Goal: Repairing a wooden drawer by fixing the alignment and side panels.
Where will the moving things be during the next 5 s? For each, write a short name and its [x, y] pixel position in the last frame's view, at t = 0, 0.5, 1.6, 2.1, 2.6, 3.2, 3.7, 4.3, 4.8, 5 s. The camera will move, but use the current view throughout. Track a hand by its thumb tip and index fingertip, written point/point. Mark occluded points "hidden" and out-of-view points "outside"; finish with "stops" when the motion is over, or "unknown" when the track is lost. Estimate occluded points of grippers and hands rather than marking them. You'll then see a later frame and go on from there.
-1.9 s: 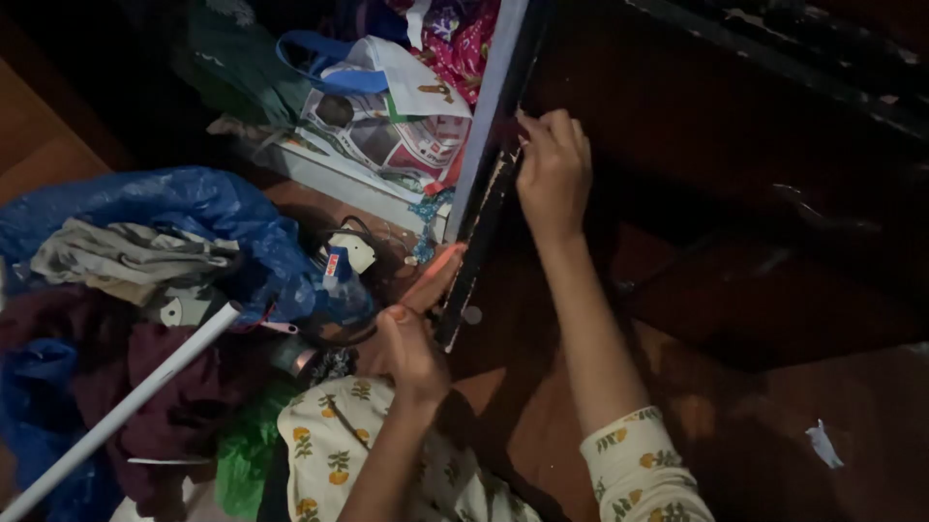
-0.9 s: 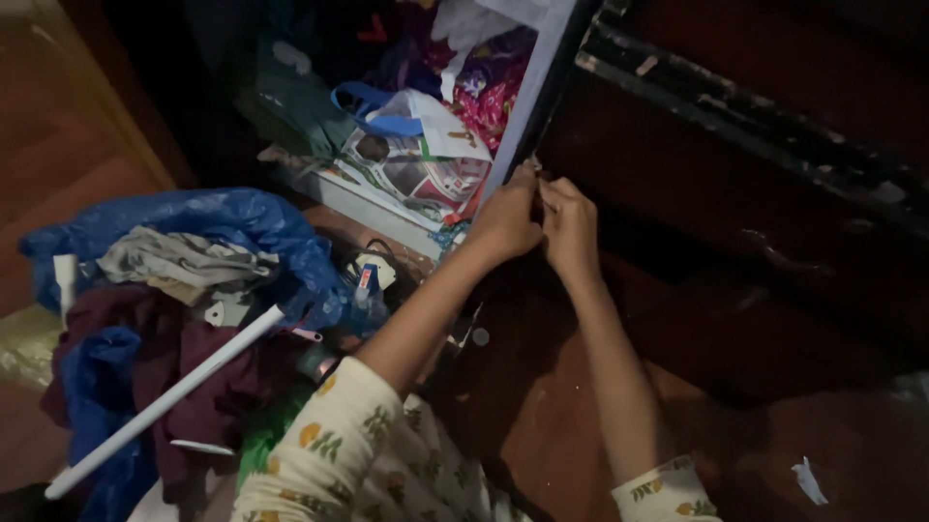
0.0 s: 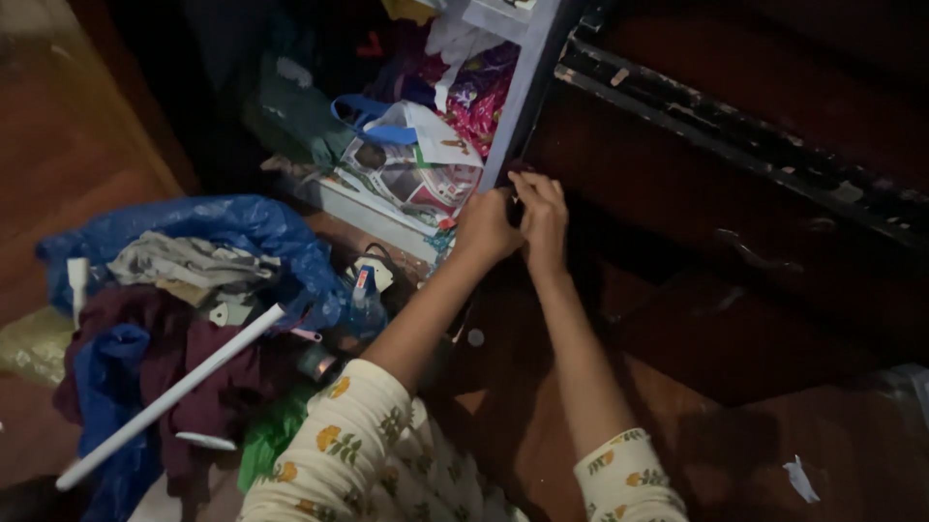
maroon cloth: [520, 170] [523, 174] hidden [472, 304] hidden hidden hidden hidden hidden hidden
dark wooden cabinet door: [485, 283] [482, 282] [481, 283] [481, 281] [486, 282] [483, 278] [479, 281] [496, 287] [508, 280] [506, 289]
left hand: [519, 231]/[511, 200] [513, 232]/[506, 211] [511, 213]/[504, 212] [506, 195]/[502, 200] [513, 195]/[506, 205] [512, 204]/[512, 201] [513, 193]/[500, 212] [531, 199]/[517, 215] [536, 185]/[528, 198] [529, 189]/[522, 205]
right hand: [526, 198]/[511, 173] [521, 202]/[509, 177] [492, 251]/[506, 235] [451, 342]/[468, 297] [453, 320]/[466, 290] [483, 265]/[481, 251] [494, 305]/[486, 294] [525, 366]/[512, 358] [463, 342]/[453, 339] [506, 335]/[490, 334]

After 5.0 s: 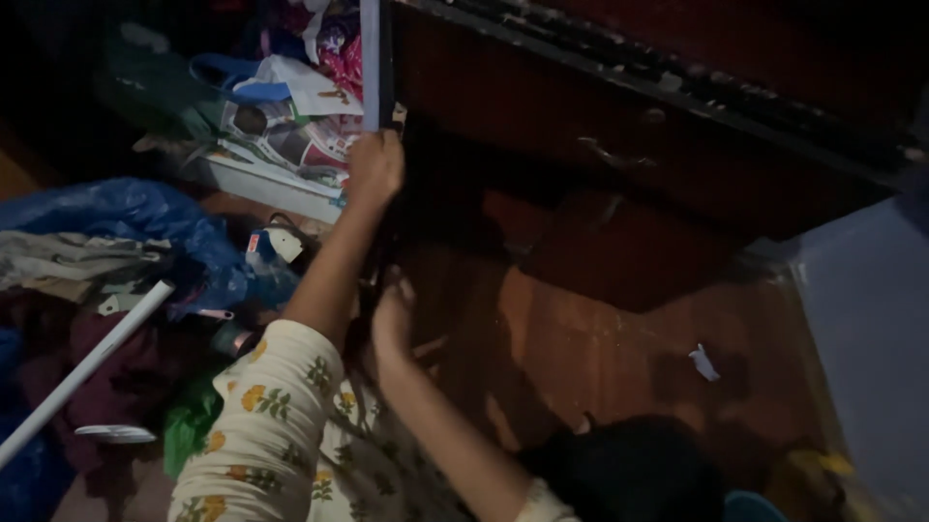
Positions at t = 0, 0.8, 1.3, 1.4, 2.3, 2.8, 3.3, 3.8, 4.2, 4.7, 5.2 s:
maroon cloth: hidden [471, 321] [497, 311] [490, 309] [463, 301] [478, 228] [478, 254] [444, 268] [451, 228] [447, 227] [432, 202]
dark wooden cabinet door: [389, 232] [399, 209] [421, 202] [421, 202] [420, 196] [415, 193] [411, 192] [416, 191] [411, 190] stops
left hand: [391, 129]/[391, 147] [437, 252]/[407, 207] [470, 297]/[468, 243] [475, 300]/[461, 241] [443, 309]/[452, 295] [465, 251]/[461, 202] [464, 268]/[469, 229] [443, 297]/[440, 255] [453, 238]/[449, 208] [438, 227]/[442, 196] [424, 209]/[431, 180]
right hand: [398, 276]/[386, 278] [489, 269]/[484, 263] [527, 265]/[511, 261] [526, 265]/[516, 259] [506, 237]/[524, 225] [507, 240]/[501, 223] [502, 237]/[512, 213] [506, 236]/[503, 227] [506, 235]/[517, 217] [501, 236]/[503, 245] [502, 241]/[505, 243]

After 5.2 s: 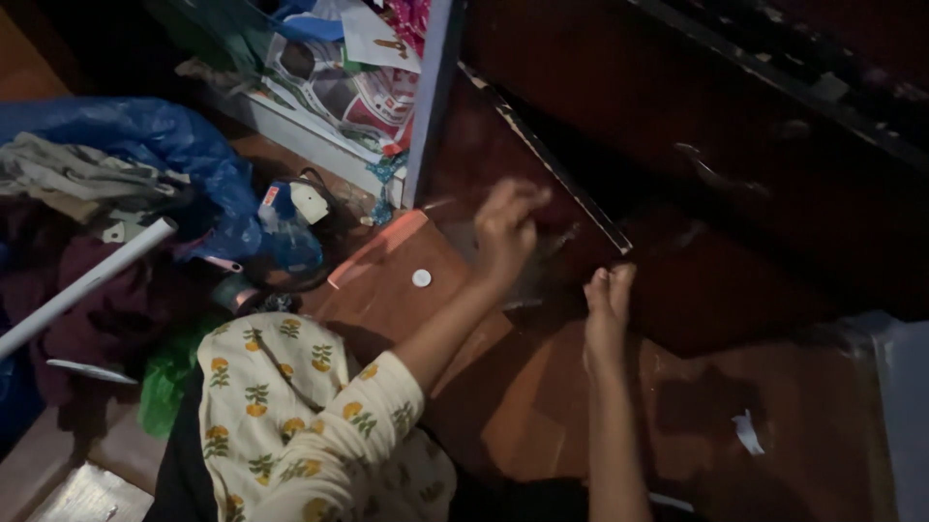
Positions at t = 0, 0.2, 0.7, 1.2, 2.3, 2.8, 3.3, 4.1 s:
maroon cloth: [537, 210] [490, 131] [500, 165] [525, 246] [514, 273] [587, 236] [496, 295] [502, 250]
dark wooden cabinet door: [511, 196] [515, 199] [517, 194] [522, 193] [522, 201] [523, 197] [531, 199] [524, 200]
left hand: [524, 215]/[544, 185] [473, 142]/[477, 110] [482, 174]/[491, 130] [503, 257]/[522, 222] [514, 291]/[513, 284] [615, 274]/[636, 256] [498, 300]/[494, 300] [488, 251]/[495, 237]
right hand: [601, 270]/[600, 270] [601, 269]/[600, 279] [602, 268]/[605, 283] [608, 271]/[610, 280] [597, 270]/[603, 267] [618, 292]/[615, 262] [616, 281]/[617, 276] [598, 290]/[609, 286]

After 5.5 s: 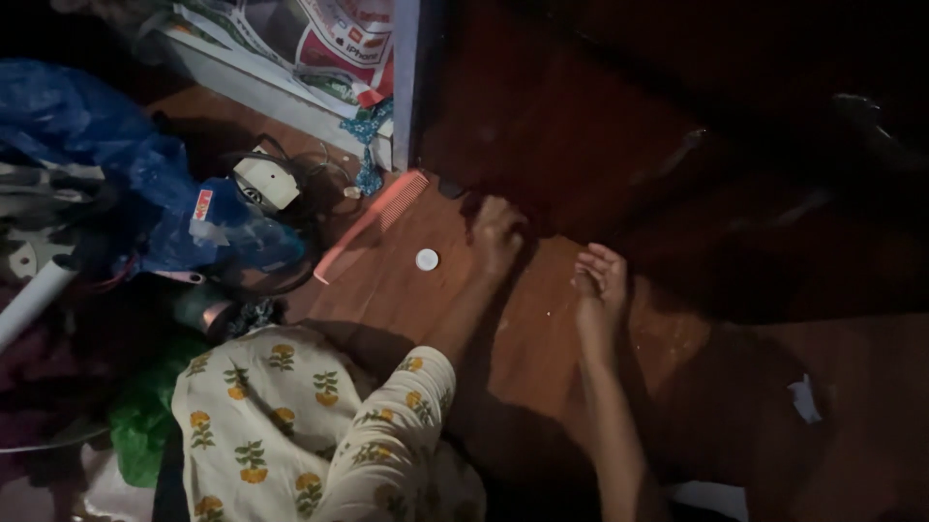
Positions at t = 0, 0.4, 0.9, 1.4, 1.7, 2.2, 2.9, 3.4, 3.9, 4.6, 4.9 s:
maroon cloth: [493, 212] [469, 183] [591, 274] [510, 306] [521, 326] [675, 339] [859, 305] [834, 269] [908, 254] [868, 250] [743, 265]
dark wooden cabinet door: [798, 244] [798, 244] [798, 244] [798, 244] [798, 244] [798, 244] [781, 276] [871, 333] [789, 307] [769, 308] [789, 293]
left hand: [509, 231]/[519, 218] [479, 209]/[478, 192] [581, 276]/[601, 271] [504, 304]/[504, 273] [516, 340]/[524, 310] [604, 303]/[613, 255] [707, 314]/[734, 243] [725, 362]/[773, 332] [721, 285]/[712, 270] [714, 290]/[695, 277] [655, 281]/[646, 281]
right hand: [581, 268]/[587, 245] [579, 260]/[582, 242] [620, 249]/[621, 233] [577, 274]/[525, 269] [540, 292]/[529, 272] [720, 306]/[705, 290] [892, 312]/[911, 298] [818, 282]/[799, 239] [892, 275]/[893, 248] [854, 273]/[862, 247] [749, 293]/[743, 262]

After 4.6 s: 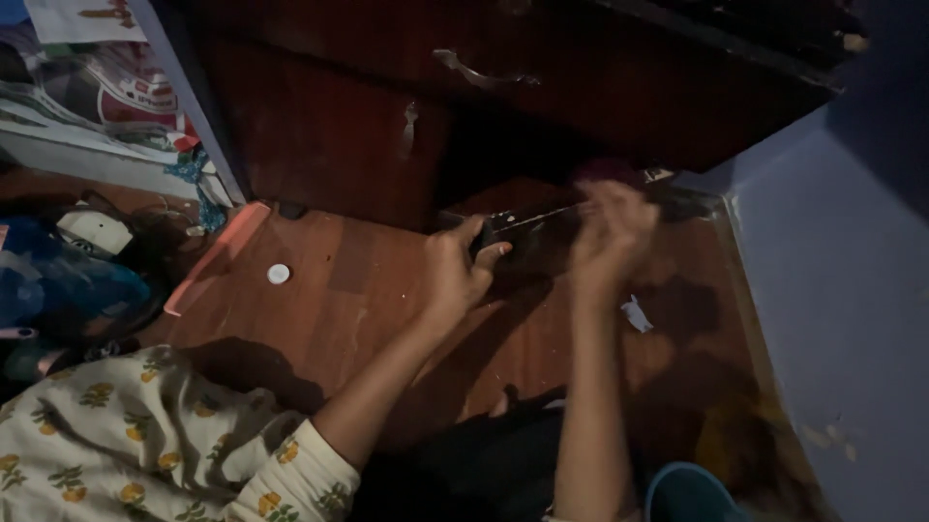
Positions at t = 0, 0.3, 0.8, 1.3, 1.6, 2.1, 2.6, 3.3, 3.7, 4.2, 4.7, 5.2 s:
maroon cloth: [598, 180] [490, 211] [620, 196] [631, 217] [537, 182] [605, 209] [622, 220] [527, 215] [508, 216] [474, 194] [463, 234] [526, 187]
dark wooden cabinet door: [555, 244] [580, 231] [560, 230] [555, 224] [578, 224] [557, 222] [558, 219] [565, 219] [566, 211] [549, 207] stops
left hand: [506, 241]/[491, 235] [481, 249]/[474, 252] [489, 216]/[486, 211] [474, 186]/[480, 178] [473, 183]/[478, 183] [477, 185]/[481, 181] [471, 182]/[476, 173] [476, 171]/[484, 171] [467, 169]/[476, 156] [419, 156]/[482, 165] [418, 154]/[476, 163] [456, 168]/[464, 179]
right hand: [599, 200]/[592, 179] [508, 232]/[482, 207] [606, 197]/[615, 199] [634, 208]/[645, 203] [541, 203]/[528, 189] [607, 195]/[618, 189] [635, 207]/[642, 208] [523, 226]/[520, 228] [513, 209]/[518, 195] [470, 207]/[473, 214] [465, 242]/[463, 251] [528, 199]/[523, 178]

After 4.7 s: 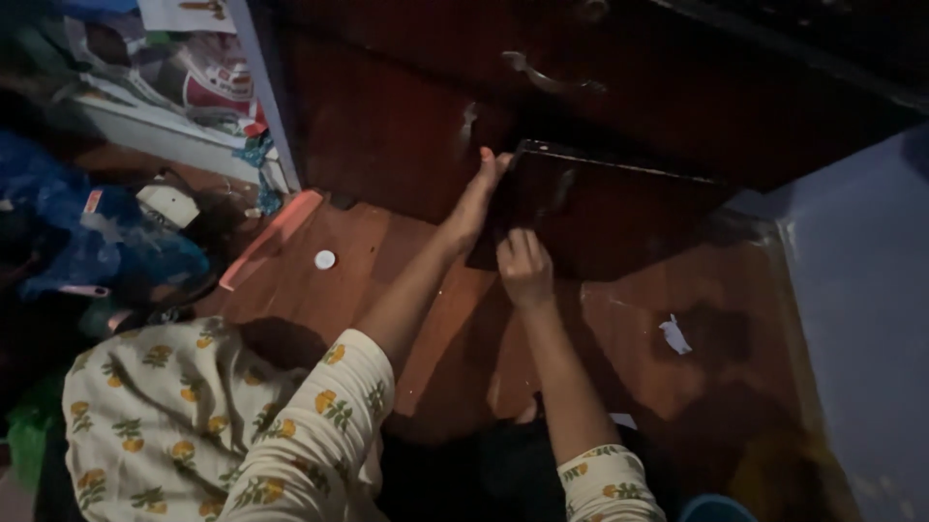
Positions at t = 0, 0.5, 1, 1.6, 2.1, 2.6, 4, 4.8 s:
maroon cloth: [511, 232] [582, 189] [579, 213] [575, 256] [563, 253] [490, 261] [535, 189] [579, 68]
dark wooden cabinet door: [598, 212] [603, 211] [606, 205] [599, 211] [596, 211] [599, 213] [596, 212] [535, 219]
left hand: [482, 148]/[535, 162] [516, 164]/[520, 177] [517, 162]/[522, 173] [511, 160]/[523, 165] [509, 162]/[516, 173] [508, 160]/[517, 166] [412, 235]/[420, 208] [385, 288]/[399, 281]
right hand: [512, 240]/[510, 249] [582, 202]/[580, 180] [579, 219]/[587, 208] [588, 261]/[585, 251] [582, 250]/[582, 240] [536, 262]/[532, 247] [566, 174]/[550, 157] [573, 102]/[572, 67]

